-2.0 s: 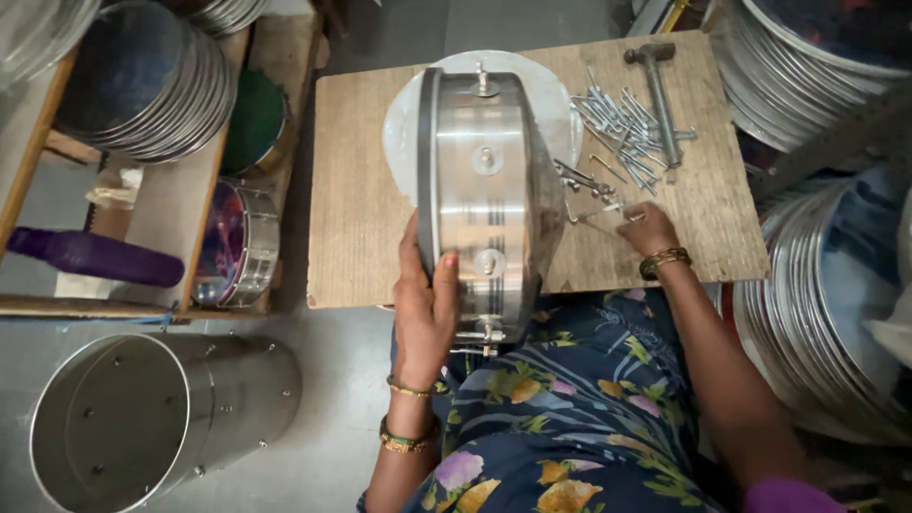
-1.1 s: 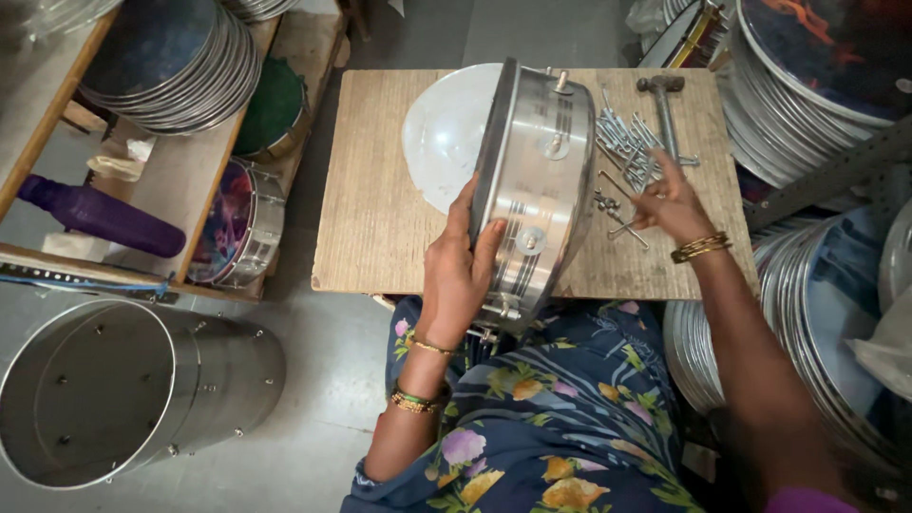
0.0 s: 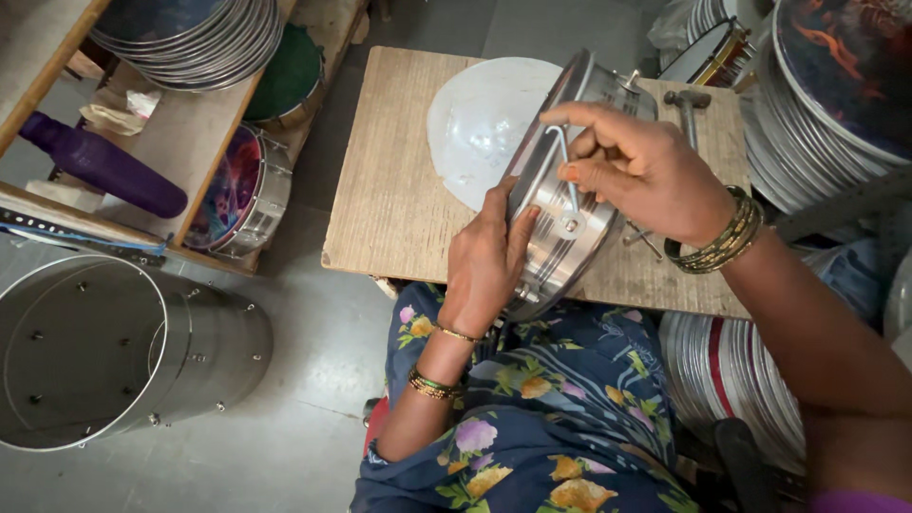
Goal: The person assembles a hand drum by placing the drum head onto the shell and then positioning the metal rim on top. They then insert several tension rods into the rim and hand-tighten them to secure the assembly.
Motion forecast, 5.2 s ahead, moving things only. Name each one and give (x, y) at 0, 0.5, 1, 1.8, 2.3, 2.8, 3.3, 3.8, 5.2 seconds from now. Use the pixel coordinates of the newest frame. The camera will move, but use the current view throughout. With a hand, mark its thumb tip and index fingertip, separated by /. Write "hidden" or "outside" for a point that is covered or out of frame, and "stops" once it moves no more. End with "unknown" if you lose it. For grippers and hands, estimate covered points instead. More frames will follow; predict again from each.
steel drum with head and rim: (570, 192) (566, 178) (563, 171) (565, 173) (550, 166) (551, 170) (561, 178) (560, 178) (570, 174)
hooked metal tension rod: (566, 164) (542, 180) (522, 187) (544, 196) (532, 180) (525, 191) (531, 197) (534, 196) (561, 205)
small metal nut: hidden hidden hidden hidden hidden hidden hidden (616, 227) (606, 210)
left hand: (534, 209)/(513, 177) (530, 203)/(508, 175) (532, 208)/(482, 151) (528, 203)/(481, 147) (520, 199)/(468, 144) (513, 202)/(476, 154) (517, 205)/(480, 156) (518, 206)/(484, 157) (544, 219)/(504, 163)
right hand: (567, 174)/(547, 118) (538, 183)/(511, 132) (541, 199)/(529, 170) (577, 219)/(580, 191) (570, 195)/(579, 176) (601, 188)/(609, 173) (571, 257)/(574, 261) (614, 232)/(617, 225) (611, 213)/(612, 196)

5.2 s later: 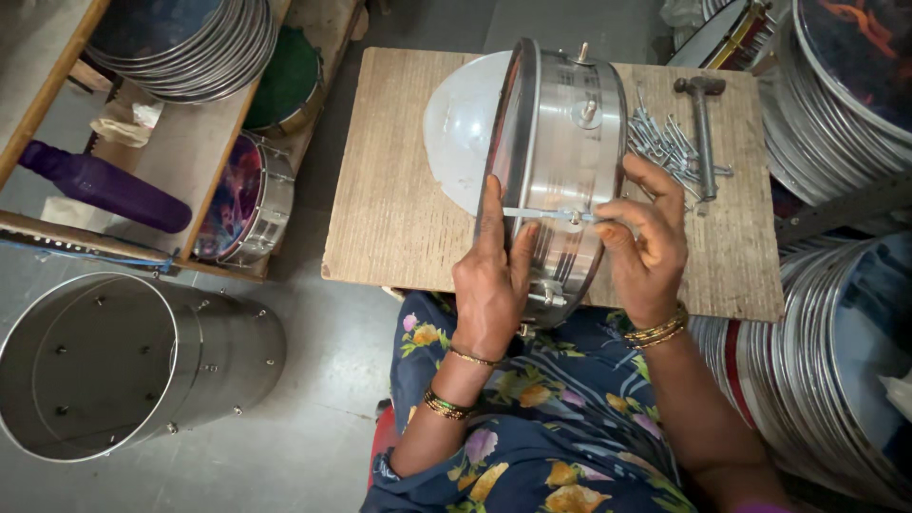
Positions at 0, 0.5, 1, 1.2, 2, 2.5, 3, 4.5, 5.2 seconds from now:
hooked metal tension rod: (546, 215) (537, 213) (536, 217) (536, 216) (530, 220) (537, 226) (537, 227) (529, 230) (531, 234)
small metal nut: (593, 218) (581, 217) (578, 220) (581, 223) (577, 223) (585, 230) (578, 231) (574, 236) (569, 239)
left hand: (529, 230)/(483, 175) (520, 225)/(474, 173) (520, 229)/(476, 177) (520, 229)/(475, 176) (513, 234)/(468, 184) (519, 237)/(478, 182) (518, 238)/(476, 185) (512, 240)/(469, 190) (517, 240)/(476, 187)
right hand: (597, 222)/(599, 203) (575, 231)/(592, 207) (579, 223)/(591, 208) (582, 230)/(593, 210) (582, 224)/(585, 207) (597, 214)/(634, 162) (577, 234)/(585, 220) (576, 244)/(586, 226) (574, 244)/(580, 231)

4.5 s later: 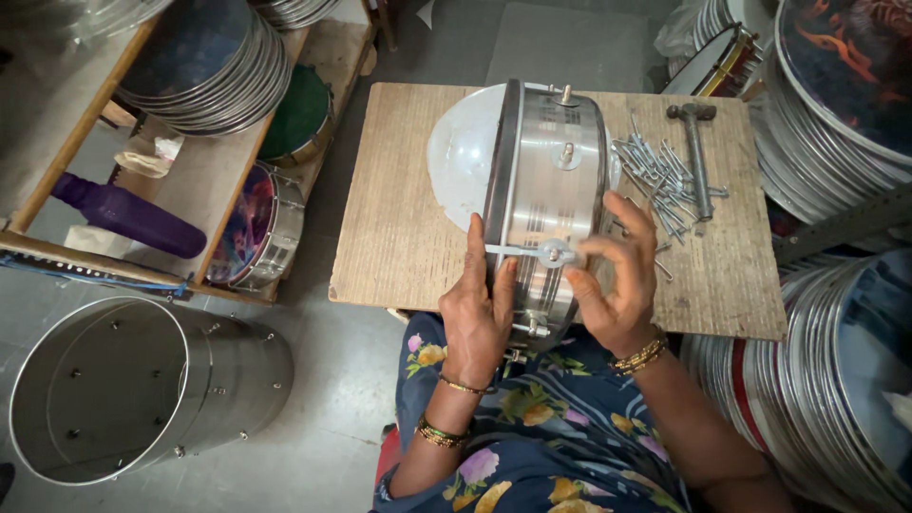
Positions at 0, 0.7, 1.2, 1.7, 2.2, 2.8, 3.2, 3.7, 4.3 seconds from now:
steel drum with head and rim: (547, 214) (548, 214) (550, 216) (551, 217) (552, 217) (550, 218) (549, 218) (546, 216) (529, 230)
hooked metal tension rod: (526, 251) (528, 255) (528, 252) (529, 254) (532, 256) (529, 257) (528, 256) (524, 252) (522, 280)
small metal nut: (569, 256) (564, 259) (567, 256) (566, 260) (569, 262) (566, 263) (564, 262) (558, 255) (547, 281)
left hand: (510, 261)/(469, 214) (515, 261)/(475, 211) (513, 263)/(475, 213) (514, 264)/(476, 215) (517, 264)/(478, 216) (514, 265)/(477, 217) (513, 265)/(475, 217) (510, 262)/(472, 215) (505, 224)/(465, 171)
right hand: (571, 264)/(580, 247) (569, 265)/(574, 252) (569, 261)/(575, 246) (572, 263)/(575, 255) (568, 272)/(577, 257) (563, 273)/(577, 253) (551, 274)/(572, 254) (554, 259)/(567, 250) (539, 289)/(552, 270)

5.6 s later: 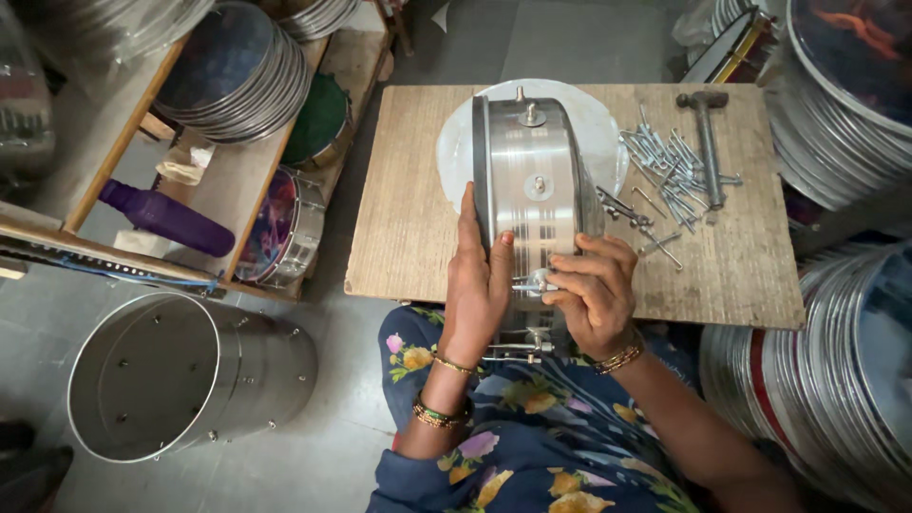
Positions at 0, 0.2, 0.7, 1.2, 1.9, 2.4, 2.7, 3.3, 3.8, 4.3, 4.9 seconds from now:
steel drum with head and rim: (533, 228) (536, 235) (536, 223) (520, 221) (511, 223) (519, 213) (532, 209) (545, 210) (542, 220) (549, 225) (527, 223)
hooked metal tension rod: (526, 285) (530, 296) (527, 306) (510, 317) (505, 347) (515, 325) (522, 324) (526, 321) (526, 324) (529, 328) (518, 322)
hooked metal tension rod: (660, 244) (660, 244) (660, 244) (660, 244) (660, 244) (660, 244) (660, 244) (656, 224) (653, 204) (604, 180) (508, 219)
small metal nut: (549, 285) (553, 293) hidden hidden (532, 356) (543, 324) (550, 327) (554, 324) (555, 326) (556, 329) (544, 325)
left hand: (504, 234)/(464, 182) (506, 243)/(470, 189) (506, 258)/(473, 206) (485, 274)/(455, 227) (473, 244)/(439, 196) (480, 226)/(443, 173) (492, 224)/(453, 168) (503, 216)/(471, 160) (498, 207)/(467, 155) (527, 243)/(489, 192) (516, 242)/(476, 196)
right hand: (543, 287)/(554, 277) (547, 292)/(558, 283) (542, 306)/(552, 296) (525, 325)/(534, 311) (544, 373)/(543, 355) (707, 237)/(708, 232) (682, 236)/(684, 226) (646, 217)/(648, 209) (658, 222)/(656, 201) (599, 220)/(605, 137) (526, 232)/(474, 192)

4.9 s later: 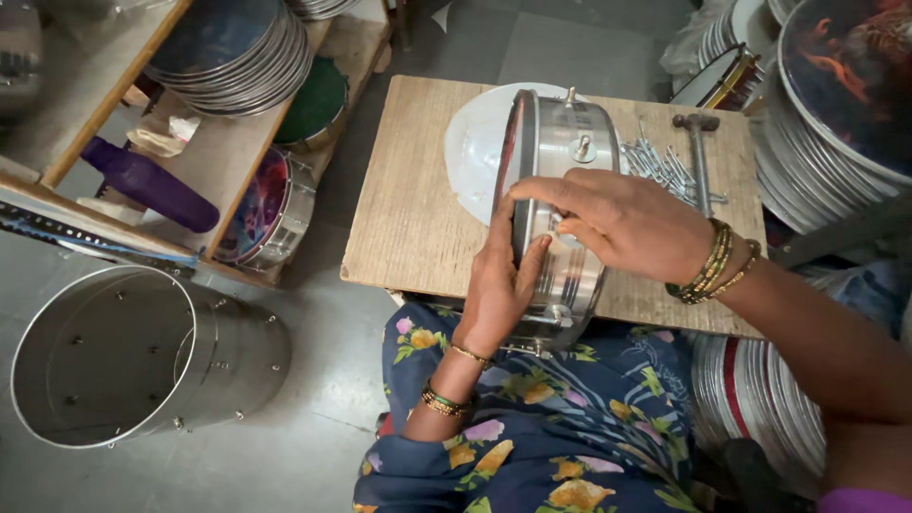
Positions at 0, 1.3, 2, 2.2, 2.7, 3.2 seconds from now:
hooked metal tension rod: (540, 318) (547, 318) (537, 301) (543, 296) (537, 292) (545, 296)
hooked metal tension rod: (547, 214) (541, 232) (518, 212) (529, 207) (530, 200) (545, 204)
left hand: (544, 239)/(509, 190) (538, 244)/(494, 191) (514, 223)/(472, 175) (518, 218)/(481, 167) (516, 214)/(475, 165) (529, 215)/(483, 169)
right hand: (561, 228)/(516, 184) (648, 199)/(643, 156) (610, 237)/(605, 225) (603, 229)/(605, 232) (605, 205)/(607, 198) (599, 211)/(602, 190)

